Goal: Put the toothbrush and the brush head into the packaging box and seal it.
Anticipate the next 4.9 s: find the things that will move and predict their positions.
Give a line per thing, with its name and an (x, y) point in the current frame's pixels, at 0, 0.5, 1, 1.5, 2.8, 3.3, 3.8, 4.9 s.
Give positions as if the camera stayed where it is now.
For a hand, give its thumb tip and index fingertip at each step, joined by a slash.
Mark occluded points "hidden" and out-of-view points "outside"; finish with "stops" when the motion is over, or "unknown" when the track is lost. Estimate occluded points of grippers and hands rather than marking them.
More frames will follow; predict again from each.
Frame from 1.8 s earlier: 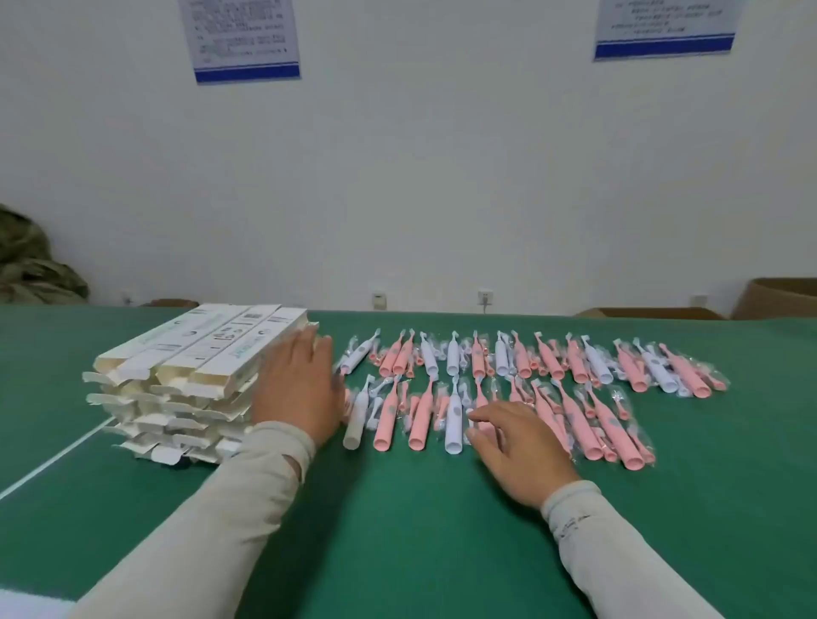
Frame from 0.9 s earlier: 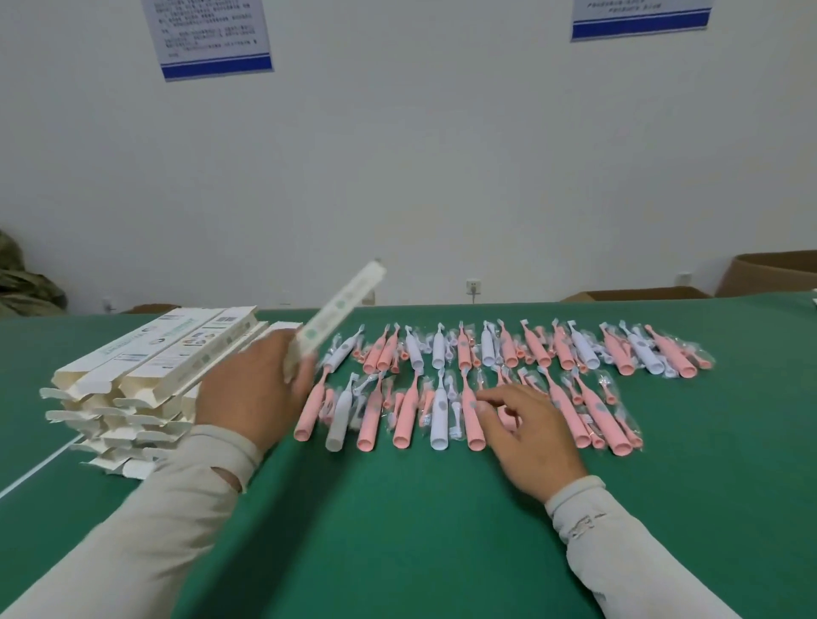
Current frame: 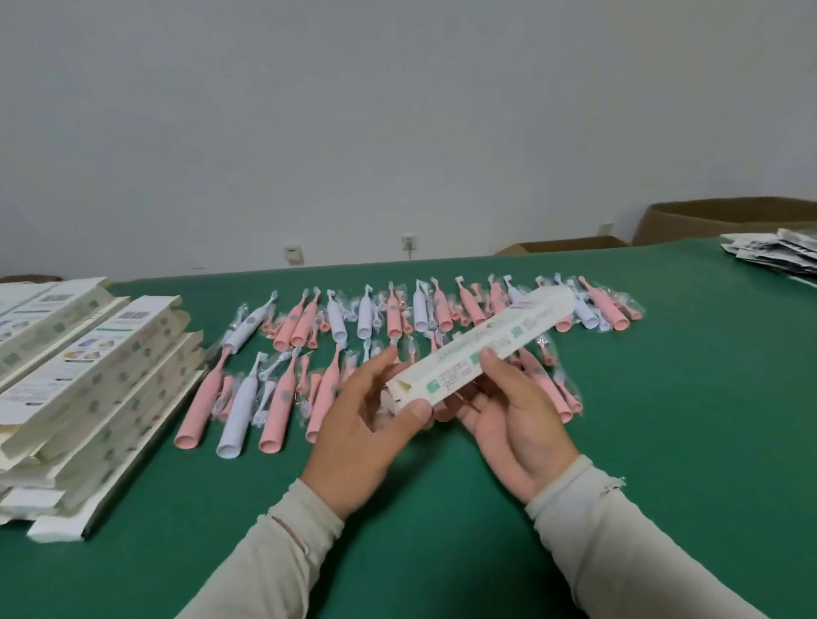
white toothbrush packaging box: (481, 350) (463, 356) (455, 349) (449, 355) (305, 370) (317, 369) (325, 369) (407, 364)
left hand: (432, 407)/(404, 354) (423, 421)/(398, 370) (410, 406)/(383, 379) (409, 404)/(389, 372) (333, 360)/(352, 361) (352, 365)/(369, 362) (354, 367)/(377, 364) (392, 419)/(384, 356)
right hand: (478, 352)/(458, 344) (458, 362)/(445, 346) (446, 370)/(426, 359) (455, 362)/(430, 353) (406, 423)/(394, 394) (406, 410)/(394, 376) (402, 408)/(400, 394) (441, 373)/(434, 359)

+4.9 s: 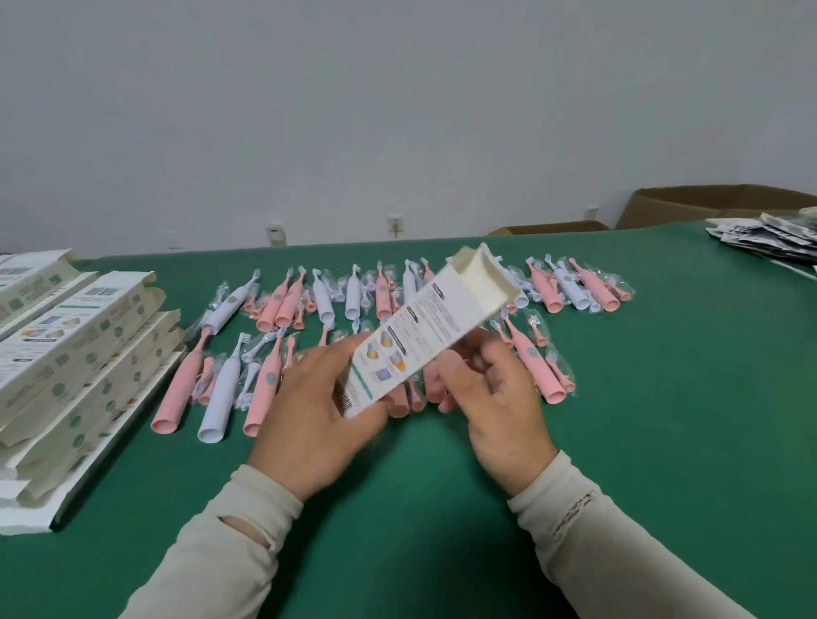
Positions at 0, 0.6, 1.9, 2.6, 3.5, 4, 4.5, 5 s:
white toothbrush packaging box: (406, 342) (405, 361) (381, 370) (386, 373) (385, 368) (394, 379) (394, 364) (397, 370)
pink electric toothbrush: (535, 362) (534, 357) (532, 325) (433, 356) hidden hidden hidden hidden
wrapped pink brush head: (562, 373) (562, 373) (562, 373) (562, 373) (562, 373) (562, 373) (562, 373) (532, 334)
left hand: (388, 400)/(379, 334) (405, 407)/(372, 341) (372, 400)/(343, 344) (379, 401)/(351, 346) (373, 402)/(345, 344) (376, 410)/(354, 358) (364, 404)/(341, 348) (370, 405)/(347, 348)
right hand: (443, 351)/(432, 337) (537, 359)/(551, 378) (493, 327)/(486, 333) (467, 341)/(459, 356) (464, 353)/(448, 352) (478, 370)/(467, 370) (585, 350)/(581, 357) (525, 333)/(534, 291)

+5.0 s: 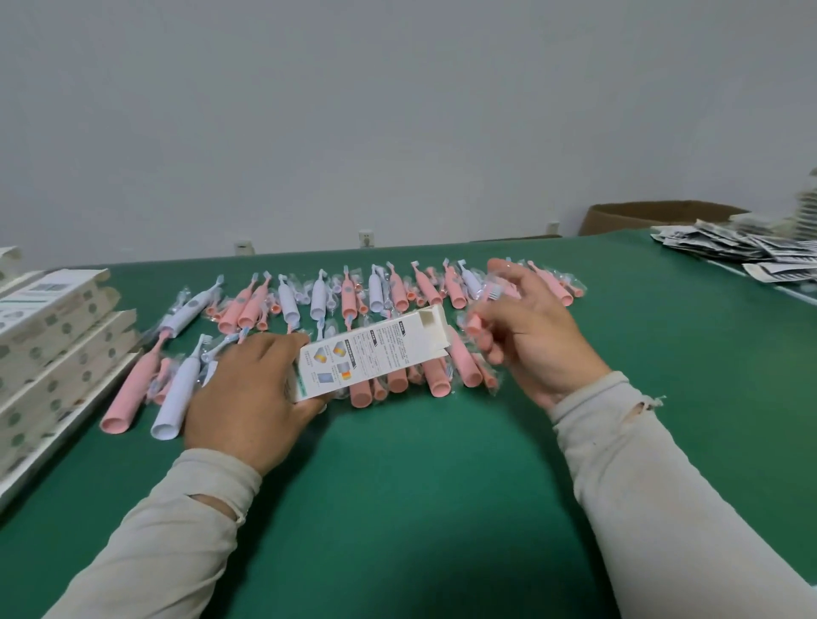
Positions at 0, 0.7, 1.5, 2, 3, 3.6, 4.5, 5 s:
white toothbrush packaging box: (355, 357) (348, 356) (357, 363) (343, 346) (336, 345) (336, 351) (336, 362) (338, 361)
wrapped pink brush head: (481, 314) (433, 317) hidden hidden hidden hidden hidden hidden
wrapped pink brush head: (495, 320) (495, 320) (495, 320) (487, 318) (464, 312) (429, 330) (438, 324) (433, 315)
left hand: (328, 391)/(305, 337) (332, 389)/(306, 335) (337, 392)/(318, 343) (315, 379)/(294, 332) (311, 375)/(289, 327) (310, 380)/(292, 327) (323, 393)/(302, 336) (325, 393)/(305, 339)
right hand: (474, 312)/(481, 273) (427, 311)/(416, 312) (428, 300)/(395, 304) (494, 325)/(479, 327) (457, 319)/(461, 275) (428, 324)/(426, 300) (444, 316)/(447, 309) (438, 311)/(447, 308)

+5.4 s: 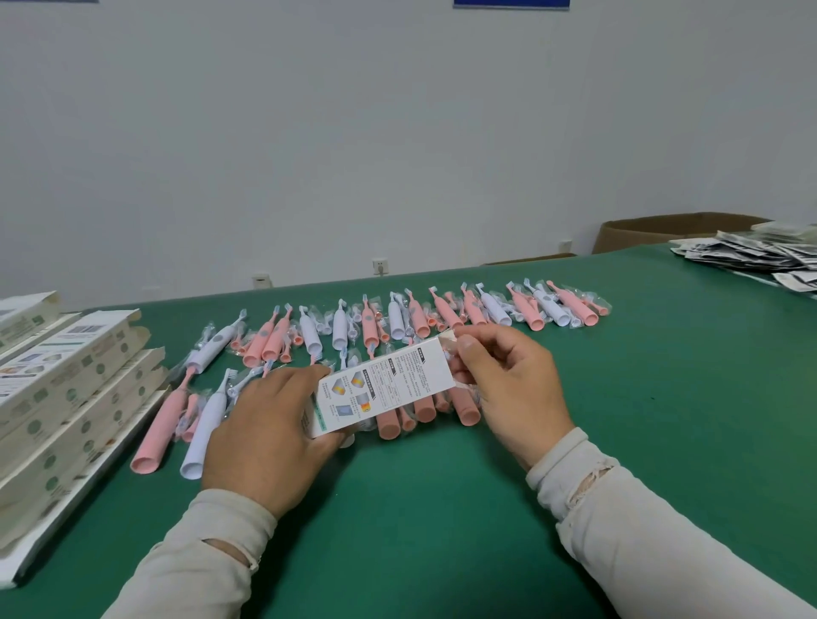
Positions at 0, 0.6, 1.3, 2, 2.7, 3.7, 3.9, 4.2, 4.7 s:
white toothbrush packaging box: (369, 389) (369, 389) (360, 387) (352, 389) (471, 332) outside outside hidden hidden
white toothbrush packaging box: (47, 361) (47, 361) (47, 361) (47, 361) (47, 361) (47, 361) (47, 361) (47, 361) outside
left hand: (353, 423)/(330, 367) (351, 421)/(326, 367) (346, 417)/(323, 364) (343, 418)/(319, 361) (416, 398)/(386, 340) (453, 424)/(463, 426) (458, 422)/(462, 428) (400, 393)/(405, 395) (13, 428)/outside
right hand: (460, 341)/(451, 338) (463, 375)/(441, 318) (455, 349)/(456, 320) (433, 364)/(427, 346) (397, 370)/(387, 370) (741, 397)/(751, 383) (732, 388)/(743, 382) (440, 331)/(440, 332) (344, 403)/(341, 410)

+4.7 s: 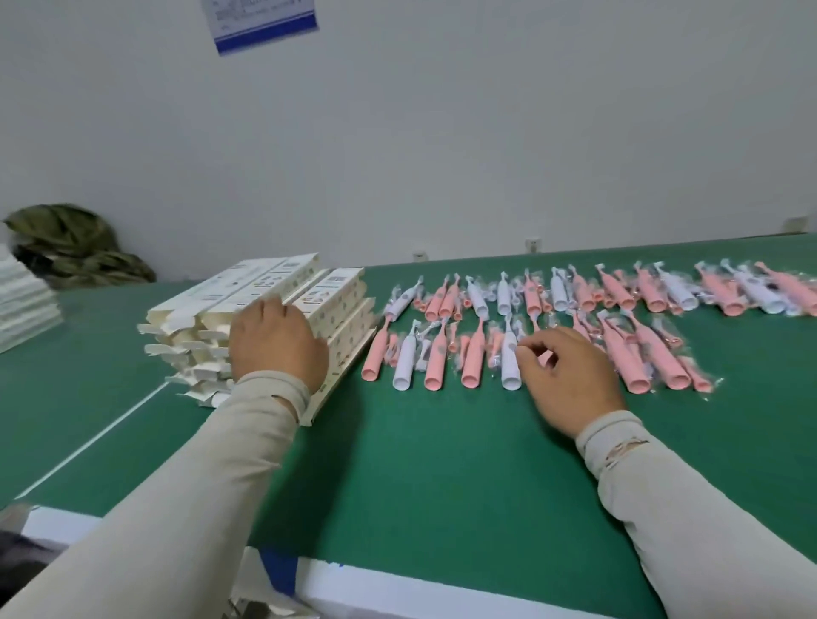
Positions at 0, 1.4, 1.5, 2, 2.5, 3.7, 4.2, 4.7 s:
white toothbrush packaging box: (314, 303) (625, 295) (626, 293) (607, 297) (597, 300) (587, 291) (522, 295) (551, 369)
left hand: (318, 331)/(288, 309) (563, 341)/(543, 308) (556, 341)/(541, 314) (573, 347)/(554, 336) (552, 324)/(550, 322) (556, 327)/(551, 317) (543, 313)/(532, 293) (570, 381)/(570, 366)
right hand: (520, 350)/(518, 355) (593, 317)/(568, 308) (589, 321)/(569, 308) (586, 314)/(561, 309) (597, 307)/(557, 305) (585, 309)/(549, 300) (521, 378)/(521, 340) (589, 305)/(573, 327)

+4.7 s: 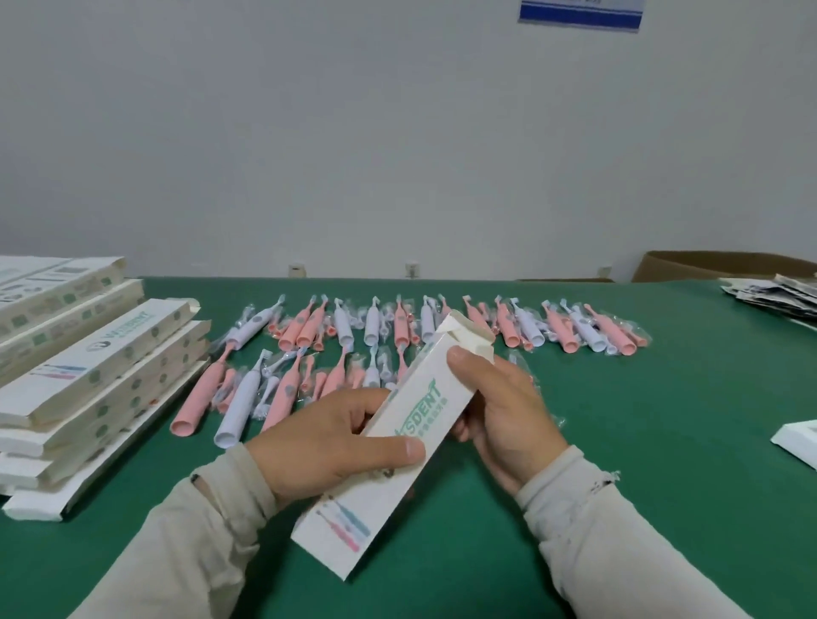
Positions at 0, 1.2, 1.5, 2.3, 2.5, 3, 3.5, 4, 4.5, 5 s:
white toothbrush packaging box: (398, 444) (377, 397) (376, 397) (355, 380) (361, 381) (363, 384) (359, 391) (351, 387) (358, 389) (363, 372)
pink electric toothbrush: (513, 396) (513, 396) (513, 396) (524, 387) (535, 388) (528, 322) (521, 354) (437, 367) hidden hidden
left hand: (425, 447)/(426, 425) (382, 424)/(392, 360) (395, 427)/(402, 356) (360, 402)/(355, 342) (360, 409)/(358, 345) (366, 408)/(366, 344) (374, 413)/(378, 349) (369, 407)/(368, 342) (372, 412)/(373, 347) (341, 399)/(329, 345)
right hand: (449, 353)/(432, 378) (445, 401)/(426, 327) (426, 418)/(400, 362) (531, 398)/(554, 408) (533, 404)/(558, 413) (500, 333)/(491, 348) (459, 367)/(457, 371) (494, 344)/(493, 341) (443, 382)/(437, 363) (458, 357)/(453, 363)

